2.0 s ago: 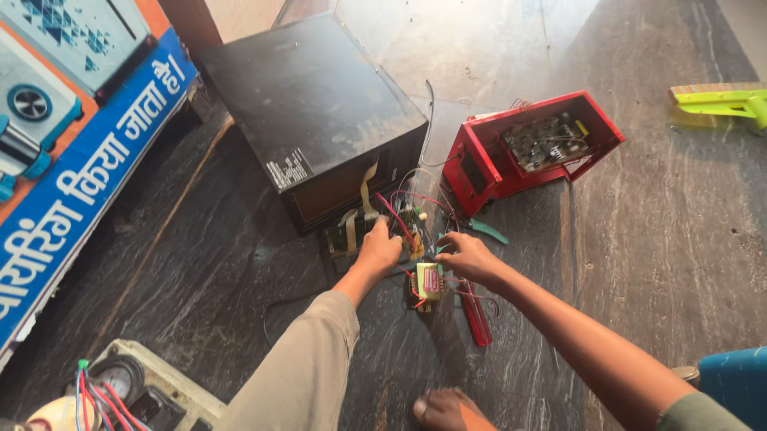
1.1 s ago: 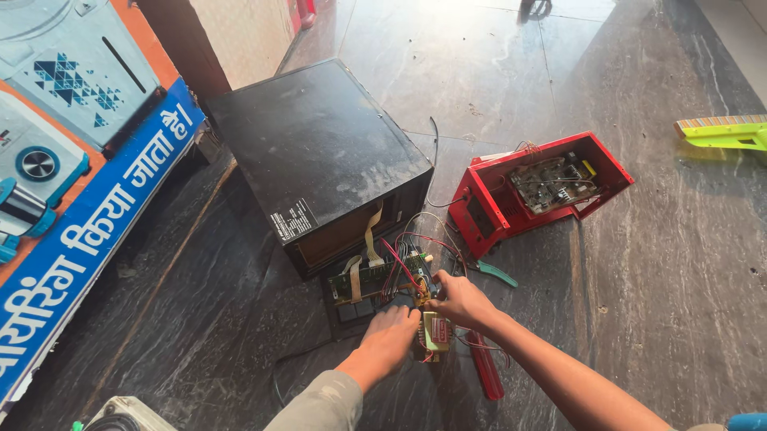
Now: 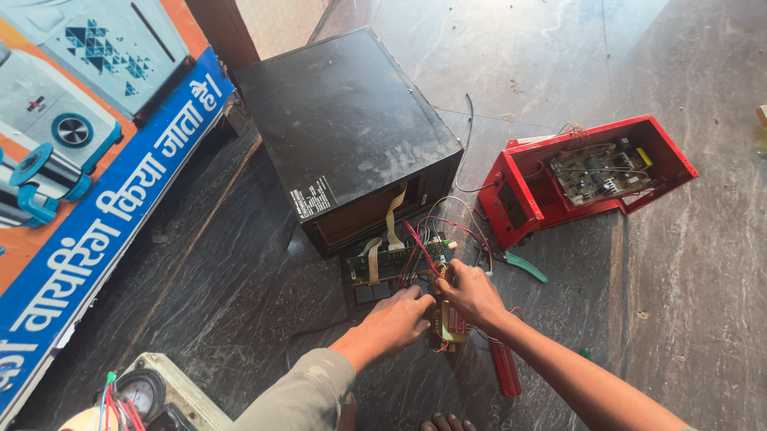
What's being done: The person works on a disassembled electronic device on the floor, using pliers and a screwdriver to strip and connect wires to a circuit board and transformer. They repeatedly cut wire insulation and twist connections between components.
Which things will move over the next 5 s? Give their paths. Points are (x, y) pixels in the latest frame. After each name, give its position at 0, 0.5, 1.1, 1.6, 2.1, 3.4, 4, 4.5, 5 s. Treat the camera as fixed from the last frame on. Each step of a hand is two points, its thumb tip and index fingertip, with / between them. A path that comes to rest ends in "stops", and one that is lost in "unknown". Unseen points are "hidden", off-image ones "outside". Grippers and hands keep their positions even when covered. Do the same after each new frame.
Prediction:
circuit board panel with yellow transformer: (428, 287) (424, 304) (420, 304) (416, 303) (410, 304) (398, 335) (395, 328) (415, 315) (415, 315)
left hand: (427, 326)/(429, 309) (425, 352)/(429, 335) (418, 342)/(413, 335) (409, 340)/(397, 340) (422, 333)/(407, 337) (385, 372)/(382, 373) (378, 331)/(373, 333) (399, 331)/(398, 320) (433, 302)/(434, 311)
right hand: (436, 279)/(449, 282) (436, 285)/(443, 296) (443, 301)/(453, 308) (429, 280)/(433, 289) (454, 290)/(450, 289) (446, 409)/(444, 373) (398, 368)/(396, 354) (432, 357)/(428, 339) (431, 317)/(423, 295)

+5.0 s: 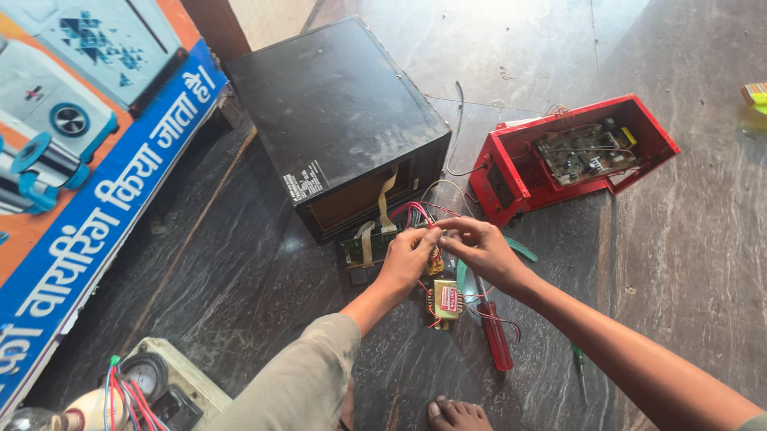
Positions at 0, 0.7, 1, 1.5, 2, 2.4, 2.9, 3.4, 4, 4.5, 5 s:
green-handled wire stripper pliers: (511, 244) (511, 244) (511, 244) (515, 219) (476, 195) (453, 202) (456, 212) (437, 210) (438, 190) (441, 186) (443, 206)
thick red wire pair: (429, 224) (433, 183) (445, 207) (425, 196) (419, 198) (392, 187) (409, 190) (414, 198) (397, 189) (393, 189) (425, 186)
left hand: (440, 229)/(441, 241) (439, 181)/(445, 164) (456, 190)/(459, 210) (419, 192)/(433, 188) (416, 184)/(428, 177) (392, 180)/(402, 188) (414, 180)/(422, 177) (410, 191)/(419, 182) (390, 187)/(395, 183) (387, 180)/(392, 183) (421, 178)/(423, 179)
right hand: (438, 240)/(430, 224) (495, 270)/(507, 223) (513, 260)/(520, 219) (518, 234)/(523, 233) (482, 211)/(458, 205) (457, 229)/(437, 218) (458, 249)/(425, 195) (442, 237)/(415, 196) (440, 214)/(405, 179) (439, 210)/(412, 177) (447, 228)/(426, 206)

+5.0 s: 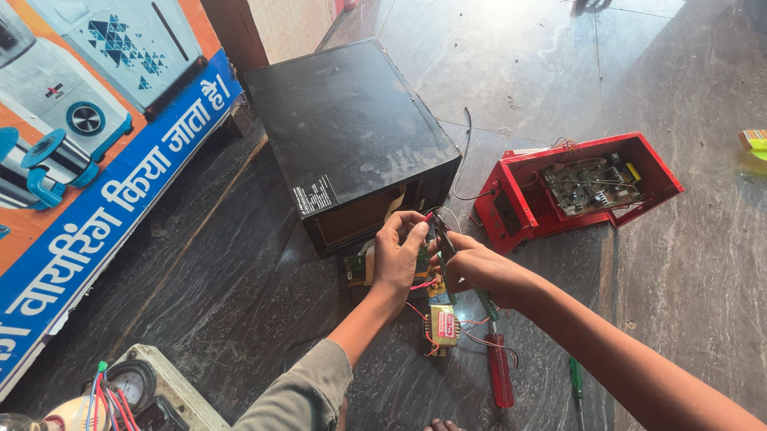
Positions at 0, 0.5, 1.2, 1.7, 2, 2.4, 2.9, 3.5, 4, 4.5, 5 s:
green-handled wire stripper pliers: (445, 249) (443, 246) (438, 239) (431, 239) (443, 233) (450, 234) (445, 245) (443, 246) (433, 237) (435, 236) (442, 255)
thick red wire pair: (425, 223) (425, 223) (415, 217) (417, 218) (426, 212) (435, 213) (429, 228) (426, 232) (413, 224) (413, 231) (412, 245)
left hand: (425, 223)/(428, 223) (424, 221)/(428, 221) (419, 217)/(426, 222) (417, 219)/(424, 220) (430, 212)/(436, 215) (438, 214)/(441, 217) (433, 227)/(434, 233) (429, 231)/(427, 238) (422, 225)/(415, 237) (443, 241)/(430, 247) (438, 255)/(415, 267)
right hand: (450, 277)/(428, 249) (442, 266)/(435, 261) (445, 265)/(439, 254) (443, 275)/(433, 253) (442, 253)/(447, 228) (447, 264)/(434, 240) (442, 267)/(434, 251) (441, 263)/(436, 260) (435, 262)/(425, 257) (440, 267)/(430, 258) (444, 269)/(446, 268)

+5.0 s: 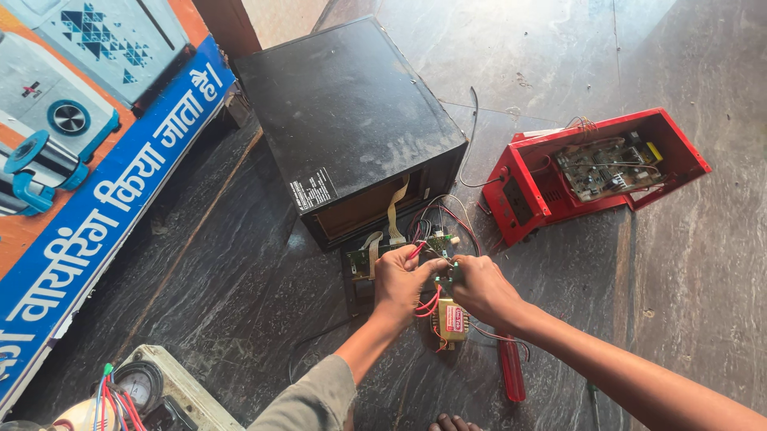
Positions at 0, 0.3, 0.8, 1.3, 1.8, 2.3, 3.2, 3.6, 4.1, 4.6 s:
green-handled wire stripper pliers: (448, 265) (455, 267) (465, 259) (461, 282) (470, 295) (463, 297) (496, 316) stops
thick red wire pair: (416, 251) (423, 254) (436, 256) (405, 261) (442, 265) (419, 279) (433, 251) (438, 250) (466, 251) (444, 259)
left hand: (444, 262)/(419, 276) (447, 262)/(418, 279) (451, 252)/(434, 281) (396, 251)/(414, 279) (436, 263)/(452, 298) (412, 268)/(413, 296) (421, 265)/(433, 253) (424, 257)/(439, 249) (456, 254)/(459, 258) (432, 261)/(442, 268)
right hand: (451, 275)/(453, 273) (457, 277)/(464, 267) (466, 278)/(467, 286) (446, 296)/(455, 293) (453, 306)/(459, 316) (472, 309)/(470, 297) (449, 242)/(440, 239) (457, 246)/(444, 236) (502, 224)/(498, 221) (491, 255)/(482, 243)

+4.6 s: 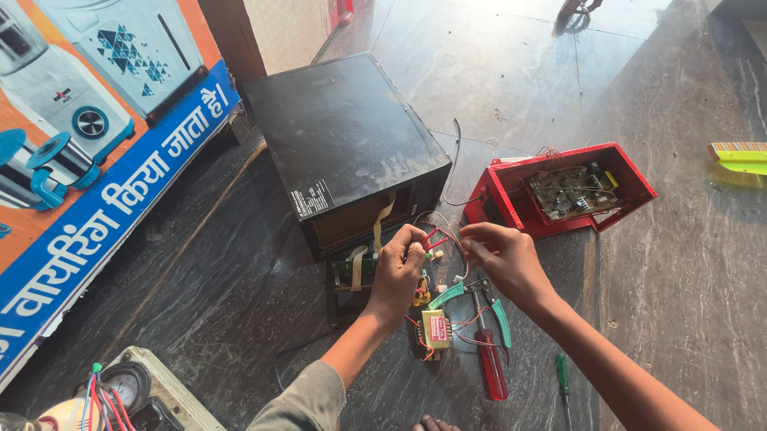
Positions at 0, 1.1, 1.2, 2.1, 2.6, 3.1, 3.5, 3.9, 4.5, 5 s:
green-handled wire stripper pliers: (476, 293) (476, 293) (473, 279) (510, 211) (472, 224) (459, 224) (437, 225) (438, 228) (427, 233) (435, 239)
thick red wire pair: (430, 243) (421, 233) (422, 228) (424, 213) (420, 225) (410, 217) (413, 216) (423, 219) (416, 228) (422, 233)
left hand: (420, 244)/(429, 250) (410, 235)/(421, 239) (416, 225)/(423, 232) (424, 211)/(427, 213) (413, 226)/(419, 229) (410, 218)/(416, 219) (409, 217)/(416, 215) (423, 222)/(428, 215) (418, 227)/(422, 223) (421, 233)/(427, 228)
right hand: (468, 243)/(461, 235) (474, 281)/(499, 275) (474, 295)/(495, 286) (499, 235)/(506, 240) (444, 268)/(428, 247) (438, 268)/(449, 264) (456, 267)/(440, 267) (460, 271)/(440, 266) (451, 272)/(435, 270) (448, 267)/(437, 244)

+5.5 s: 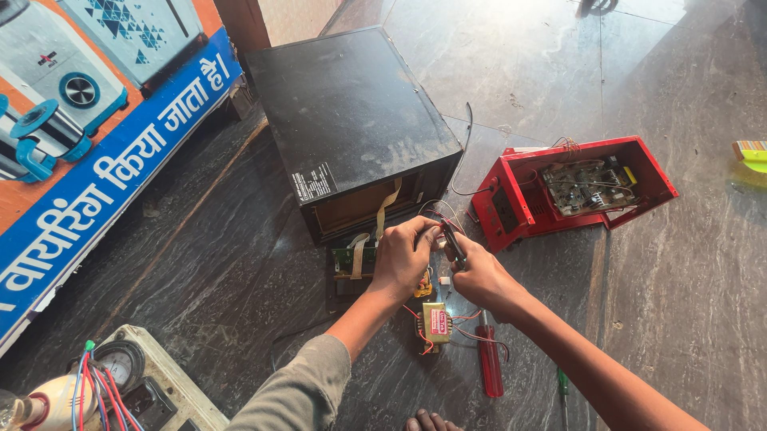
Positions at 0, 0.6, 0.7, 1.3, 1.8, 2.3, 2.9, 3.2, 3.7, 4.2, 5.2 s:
green-handled wire stripper pliers: (453, 244) (459, 246) (459, 246) (456, 245) (455, 246) (462, 244) (466, 229) (454, 232) (461, 233) (466, 246) (491, 291)
thick red wire pair: (436, 225) (441, 227) (441, 227) (439, 225) (437, 225) (443, 230) (442, 200) (427, 197) (441, 222) (435, 244) (445, 215)
left hand: (437, 227)/(440, 227) (443, 228)/(445, 226) (443, 229)/(446, 227) (439, 227)/(443, 226) (439, 227)/(442, 226) (460, 244)/(443, 233) (466, 199)/(446, 218) (446, 197)/(435, 213) (448, 225)/(440, 254) (427, 229)/(421, 260) (439, 219)/(452, 221)
right hand: (457, 270)/(441, 249) (462, 272)/(442, 248) (463, 271)/(443, 249) (458, 273)/(442, 247) (457, 271)/(437, 246) (468, 275)/(443, 240) (460, 255)/(446, 232) (454, 222)/(443, 227) (446, 229)/(451, 244) (469, 251)/(471, 271) (471, 208)/(464, 204)

